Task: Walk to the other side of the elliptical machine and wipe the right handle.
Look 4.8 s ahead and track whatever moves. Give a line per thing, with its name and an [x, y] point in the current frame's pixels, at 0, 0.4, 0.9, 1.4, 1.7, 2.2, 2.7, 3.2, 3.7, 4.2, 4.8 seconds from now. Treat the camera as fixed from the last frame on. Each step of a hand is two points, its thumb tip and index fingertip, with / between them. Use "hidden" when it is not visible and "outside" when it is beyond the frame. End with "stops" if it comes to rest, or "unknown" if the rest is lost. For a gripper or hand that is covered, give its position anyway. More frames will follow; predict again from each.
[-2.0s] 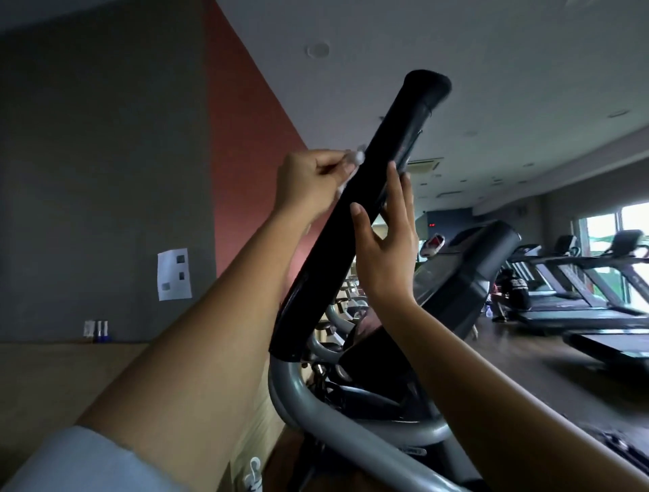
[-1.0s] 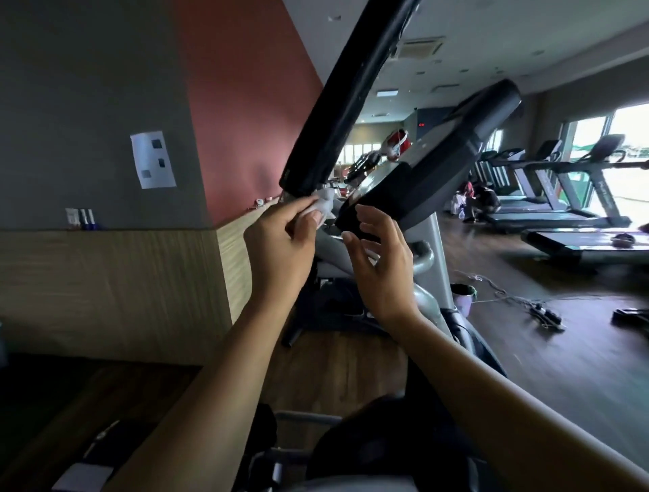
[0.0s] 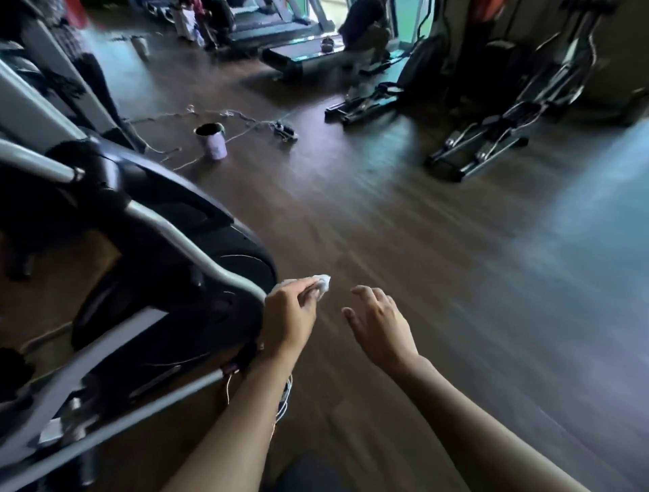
white wet wipe: [320, 284] [382, 223] [373, 144] [331, 95] [284, 90] [213, 87] [149, 89] [54, 98] outside outside outside
left hand: [321, 287]/[324, 277] [376, 228]/[383, 218] [371, 145]/[373, 140] [332, 93]/[330, 93] [286, 88]/[282, 89] [213, 86]/[211, 88] [147, 86]/[147, 90] [51, 95]/[50, 98] outside outside outside
right hand: [346, 306]/[354, 288] [398, 240]/[405, 232] [388, 146]/[392, 143] [342, 99]/[341, 97] [296, 93]/[295, 92] [224, 82]/[220, 82] [160, 92]/[153, 94] [64, 105]/[52, 108] outside outside outside

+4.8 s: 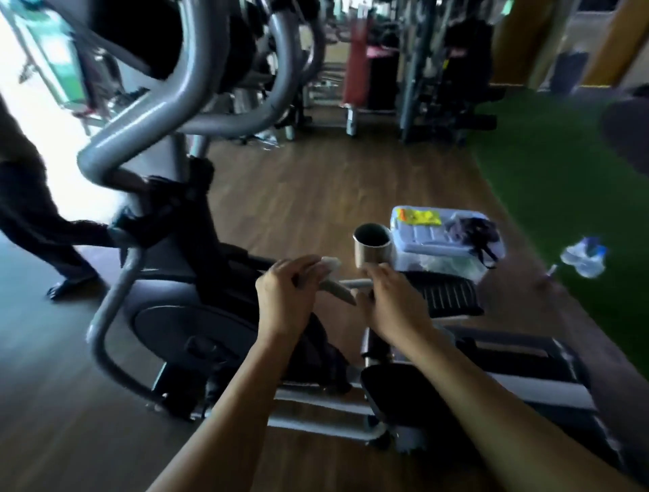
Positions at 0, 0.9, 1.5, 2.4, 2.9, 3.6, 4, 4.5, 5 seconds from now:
white wet wipe: [329, 267] outside outside outside hidden hidden hidden hidden hidden
left hand: [327, 264]/[323, 259] outside outside outside unknown
right hand: [355, 288]/[359, 270] outside outside outside outside unknown

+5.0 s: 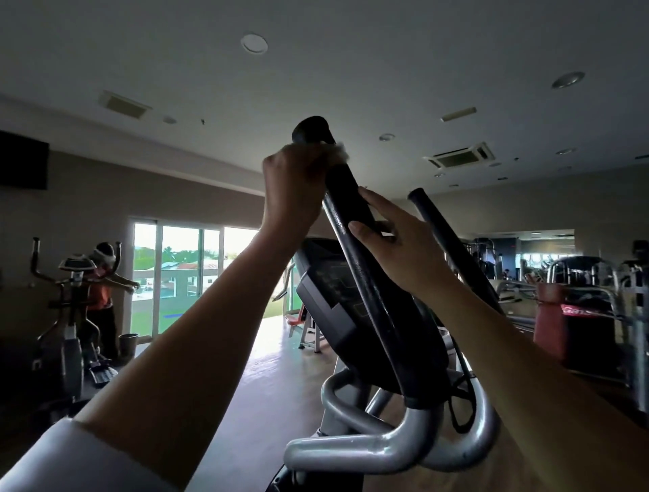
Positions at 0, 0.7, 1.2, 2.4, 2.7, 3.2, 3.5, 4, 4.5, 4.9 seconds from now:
white wet wipe: [338, 153] [304, 143] [336, 223] [366, 219] [363, 228] [355, 199] [358, 225] [374, 291] [374, 309] [389, 318]
left hand: [334, 150]/[337, 156] [312, 140]/[311, 142] [343, 229]/[344, 218] [365, 213]/[359, 203] [371, 225]/[361, 220] [361, 206]/[361, 201] [368, 232]/[364, 224] [380, 298]/[386, 288] [382, 317]/[390, 307] [392, 330]/[401, 319]
right hand: [352, 222]/[359, 185] [354, 229]/[361, 189] [373, 261]/[376, 222] [385, 283]/[386, 241] [386, 282]/[386, 241] [385, 286]/[389, 243] [391, 291]/[388, 250] [401, 319]/[399, 275] [409, 344]/[411, 288] [415, 345]/[412, 294]

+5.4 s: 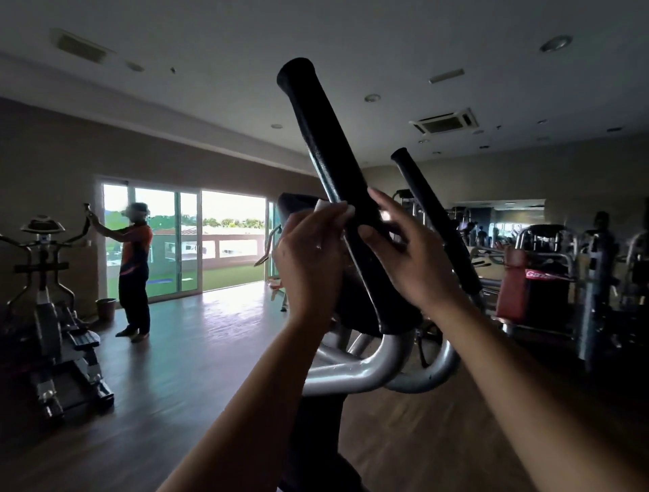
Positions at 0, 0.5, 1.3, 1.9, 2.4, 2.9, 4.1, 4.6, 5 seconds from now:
white wet wipe: [329, 207] [297, 162] [288, 105] [289, 121] [298, 161] [315, 207] [347, 258] [371, 271] [382, 263]
left hand: [344, 215]/[347, 200] [312, 165]/[312, 154] [294, 103]/[293, 98] [300, 128]/[299, 118] [307, 158]/[308, 150] [325, 205]/[326, 201] [363, 268]/[363, 257] [381, 285]/[391, 275] [387, 282]/[396, 275]
right hand: [359, 230]/[370, 189] [345, 188]/[351, 149] [328, 171]/[334, 128] [334, 185]/[336, 139] [342, 212]/[347, 166] [356, 241]/[365, 194] [372, 296]/[390, 241] [395, 316]/[403, 257] [393, 320]/[402, 259]

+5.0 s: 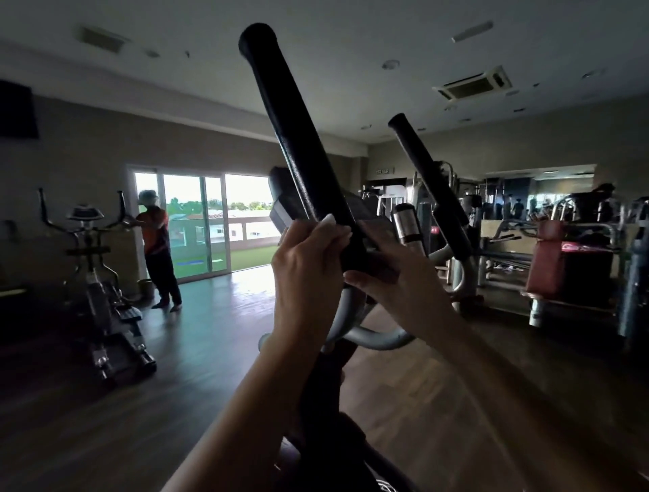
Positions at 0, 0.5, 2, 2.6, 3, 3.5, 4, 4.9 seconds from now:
white wet wipe: [330, 222] [328, 199] [401, 228] [400, 221] [400, 212] [407, 218] [404, 213] [411, 237]
left hand: [336, 241]/[343, 234] [326, 219]/[337, 209] [399, 229]/[392, 213] [400, 221]/[395, 215] [400, 213]/[399, 206] [417, 225]/[415, 220] [405, 213]/[401, 203] [416, 241]/[410, 231]
right hand: [342, 276]/[355, 219] [343, 276]/[355, 219] [423, 249]/[423, 229] [420, 240]/[421, 218] [421, 239]/[418, 220] [423, 241]/[420, 220] [421, 241]/[420, 218] [426, 258]/[423, 234]

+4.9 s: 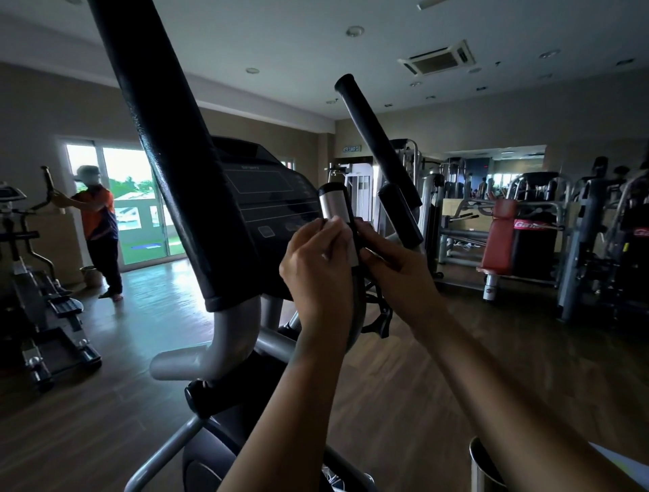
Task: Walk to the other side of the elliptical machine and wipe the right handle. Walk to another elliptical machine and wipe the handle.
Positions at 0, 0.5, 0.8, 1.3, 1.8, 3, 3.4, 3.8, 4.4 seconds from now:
white wet wipe: [339, 227] [343, 256] [331, 214] [331, 220] [341, 231] [347, 286] [280, 464] outside outside
left hand: [344, 232]/[337, 219] [349, 257]/[341, 244] [334, 209]/[326, 199] [335, 216]/[326, 204] [345, 241]/[340, 223] [350, 286]/[345, 268] [284, 475]/[283, 446] outside outside
right hand: [361, 253]/[356, 222] [360, 257]/[357, 227] [358, 248]/[354, 219] [356, 243]/[354, 213] [357, 247]/[355, 217] [366, 299]/[362, 266] outside/[313, 459] outside outside

